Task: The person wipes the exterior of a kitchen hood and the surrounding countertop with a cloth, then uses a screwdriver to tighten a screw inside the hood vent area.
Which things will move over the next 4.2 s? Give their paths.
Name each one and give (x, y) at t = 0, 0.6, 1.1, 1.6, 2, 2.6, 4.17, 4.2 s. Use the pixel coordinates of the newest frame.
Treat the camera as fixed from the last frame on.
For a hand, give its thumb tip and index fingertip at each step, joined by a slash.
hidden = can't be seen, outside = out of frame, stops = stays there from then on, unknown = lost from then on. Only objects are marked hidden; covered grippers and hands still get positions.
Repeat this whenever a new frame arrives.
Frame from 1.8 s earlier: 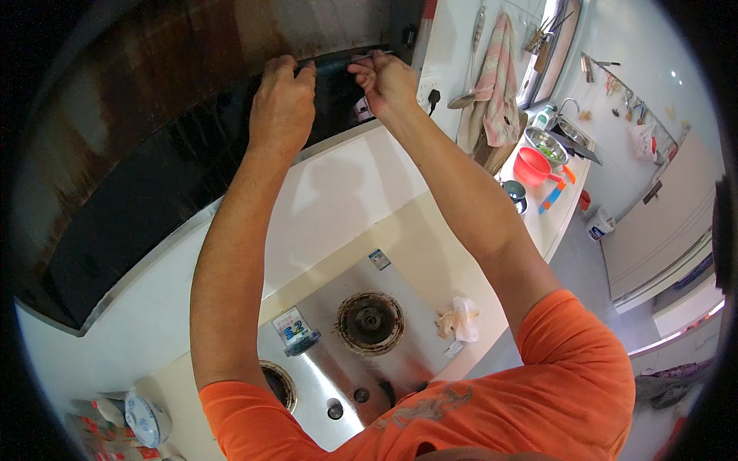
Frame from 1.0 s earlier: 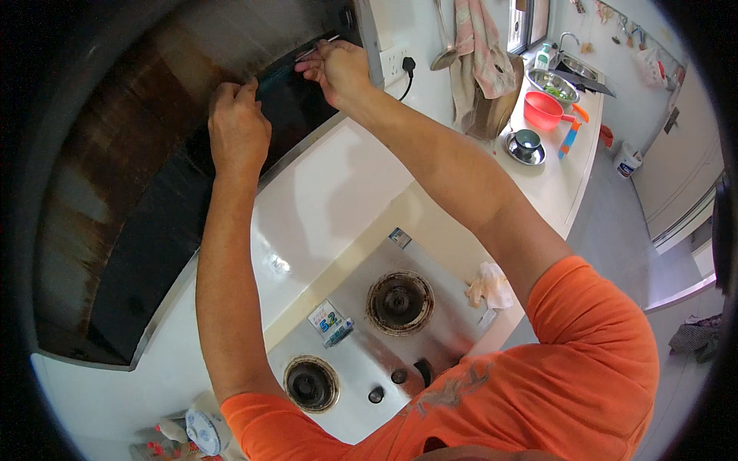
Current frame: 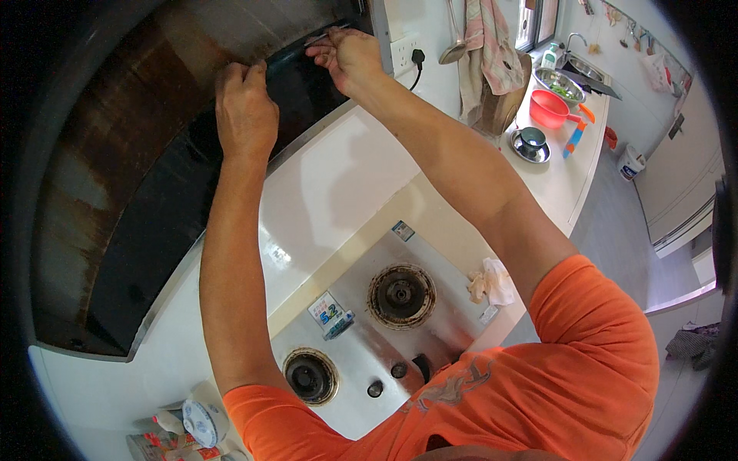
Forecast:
left hand: (259, 84)/(259, 64) (261, 86)/(259, 65) (258, 82)/(255, 64) (252, 76)/(252, 56) (250, 71)/(255, 55) (255, 70)/(242, 58) (256, 49)/(266, 74) (256, 50)/(266, 77)

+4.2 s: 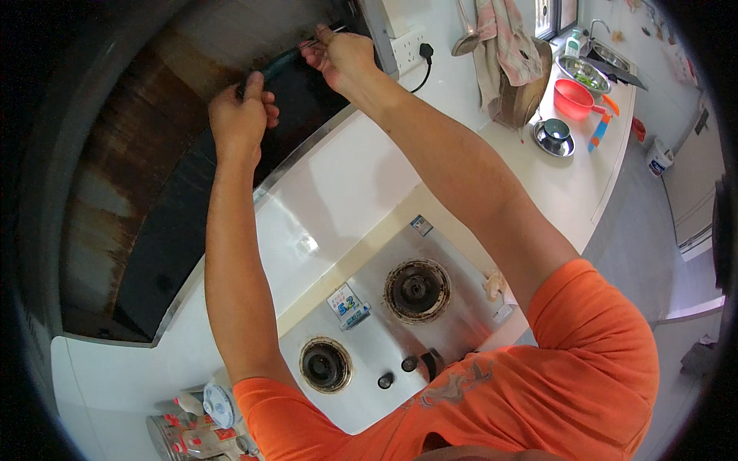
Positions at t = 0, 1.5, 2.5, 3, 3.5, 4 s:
screwdriver with a dark green handle: (288, 58) (299, 66) hidden hidden hidden (276, 80)
left hand: (251, 65)/(266, 88) (288, 48)/(260, 48) (344, 27)/(320, 24) (339, 29)/(317, 27) (340, 29)/(316, 24) (357, 22)/(337, 11)
right hand: (321, 28)/(313, 34) (319, 40)/(316, 46) (317, 38)/(309, 38) (316, 36)/(307, 37) (311, 41)/(305, 42) (332, 35)/(318, 37)

